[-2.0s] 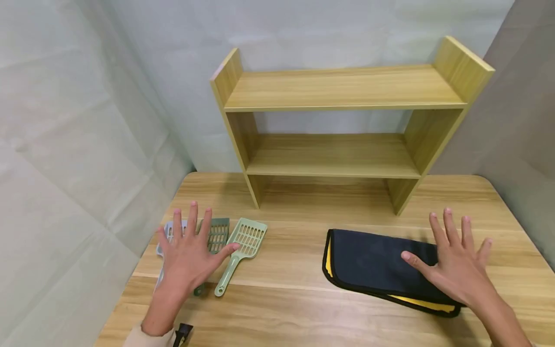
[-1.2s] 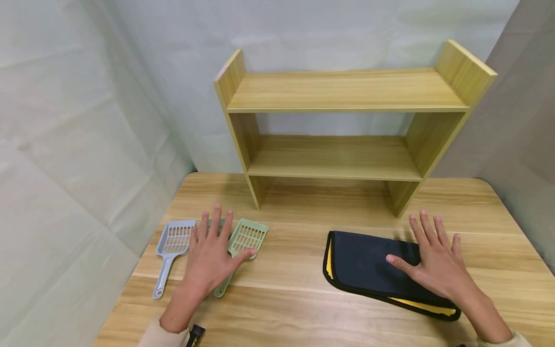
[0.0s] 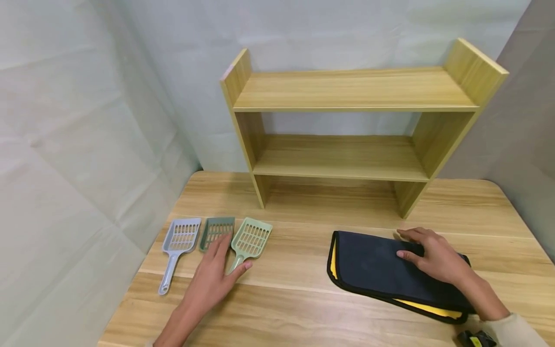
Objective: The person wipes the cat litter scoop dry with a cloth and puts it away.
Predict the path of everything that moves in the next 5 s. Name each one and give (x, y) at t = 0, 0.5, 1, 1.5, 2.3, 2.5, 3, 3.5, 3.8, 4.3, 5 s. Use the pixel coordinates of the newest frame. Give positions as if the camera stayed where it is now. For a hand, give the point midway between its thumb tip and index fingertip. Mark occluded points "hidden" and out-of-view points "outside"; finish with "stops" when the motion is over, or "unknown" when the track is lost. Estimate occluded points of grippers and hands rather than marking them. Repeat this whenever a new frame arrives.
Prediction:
light green litter scoop: (247, 246) (247, 246) (248, 246) (248, 246) (252, 241) (257, 240) (267, 234) (276, 234) (286, 232) (304, 223) (314, 213)
dark gray and yellow cloth: (397, 273) (397, 273) (397, 273) (397, 272) (396, 271) (394, 268) (400, 259) (400, 248) (395, 255) (392, 252) (389, 251)
left hand: (230, 248) (230, 257) (231, 263) (229, 264) (229, 255) (234, 252) (244, 244) (253, 243) (264, 241) (280, 232) (290, 219)
right hand: (388, 243) (388, 245) (389, 248) (389, 249) (396, 248) (397, 248) (406, 243) (414, 231) (406, 231) (394, 219) (373, 210)

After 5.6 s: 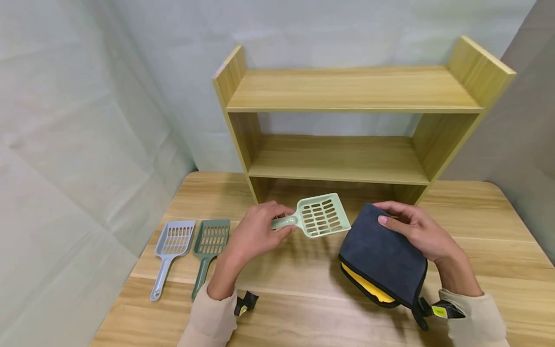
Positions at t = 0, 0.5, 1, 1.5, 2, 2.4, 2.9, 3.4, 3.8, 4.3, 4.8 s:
light green litter scoop: (310, 218) (312, 220) (316, 223) (322, 232) (325, 234) (331, 239) (331, 237) (324, 235) (326, 237) stops
dark gray and yellow cloth: (384, 256) (386, 259) (385, 261) (382, 264) (375, 261) (367, 268) (364, 267) (370, 262) (368, 263) (361, 271) (357, 271)
left hand: (286, 222) (288, 226) (292, 228) (299, 236) (305, 239) (314, 244) (312, 243) (304, 240) (306, 241) (312, 246) (312, 245)
right hand: (365, 214) (367, 216) (365, 217) (358, 220) (349, 220) (337, 228) (340, 227) (351, 221) (345, 224) (332, 233) (331, 232)

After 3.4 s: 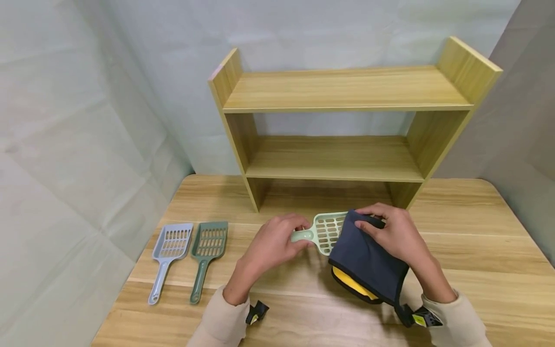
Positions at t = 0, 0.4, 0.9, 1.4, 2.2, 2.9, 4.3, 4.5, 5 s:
light green litter scoop: (322, 234) (323, 236) (326, 240) (324, 240) (321, 233) (321, 236) (318, 228) (317, 230) (310, 224)
dark gray and yellow cloth: (368, 259) (366, 261) (359, 269) (355, 269) (364, 261) (352, 269) (349, 263) (344, 264) (359, 257)
left hand: (302, 239) (304, 241) (311, 245) (310, 245) (301, 238) (308, 241) (299, 235) (301, 236) (289, 230)
right hand: (348, 219) (343, 222) (329, 231) (328, 231) (341, 223) (327, 233) (328, 225) (323, 227) (341, 218)

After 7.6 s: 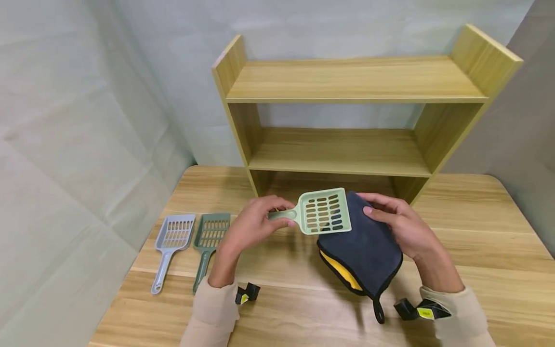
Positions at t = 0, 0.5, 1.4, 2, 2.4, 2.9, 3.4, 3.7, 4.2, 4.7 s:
dark gray and yellow cloth: (362, 247) (345, 255) (365, 247) (348, 256) (351, 255) (362, 252) (350, 256) (351, 256) (363, 249) (365, 241)
right hand: (349, 205) (337, 208) (354, 204) (338, 211) (340, 211) (347, 208) (339, 209) (339, 210) (351, 203) (356, 200)

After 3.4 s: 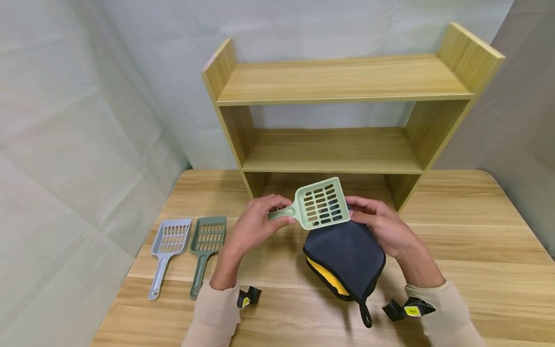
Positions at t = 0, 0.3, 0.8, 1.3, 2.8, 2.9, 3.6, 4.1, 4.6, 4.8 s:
light green litter scoop: (308, 207) (309, 207) (301, 206) (298, 208) (312, 234) (308, 231) (310, 231) (314, 234) (300, 221) (296, 213)
dark gray and yellow cloth: (345, 254) (346, 255) (358, 247) (360, 239) (355, 257) (355, 250) (356, 251) (358, 257) (357, 249) (353, 251)
left hand: (285, 216) (286, 216) (278, 214) (275, 217) (287, 237) (284, 236) (285, 236) (289, 238) (276, 227) (273, 221)
right hand: (333, 208) (333, 209) (345, 202) (350, 199) (331, 211) (335, 208) (335, 208) (331, 211) (341, 205) (338, 208)

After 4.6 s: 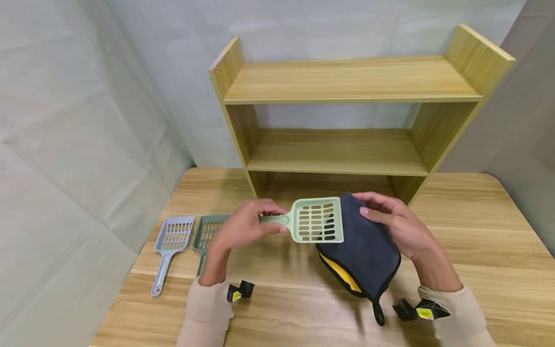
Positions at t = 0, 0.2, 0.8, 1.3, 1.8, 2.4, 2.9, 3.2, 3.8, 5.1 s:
light green litter scoop: (304, 221) (299, 213) (298, 197) (308, 192) (300, 192) (303, 195) (306, 195) (299, 196) stops
dark gray and yellow cloth: (361, 250) (357, 252) (343, 255) (326, 259) (334, 245) (326, 255) (319, 262) (326, 254) (328, 252) (335, 249)
left hand: (280, 226) (277, 220) (274, 207) (285, 204) (277, 203) (279, 206) (282, 206) (276, 206) (274, 208) (272, 208)
right hand: (345, 206) (342, 209) (338, 214) (324, 218) (336, 209) (327, 216) (318, 222) (326, 216) stops

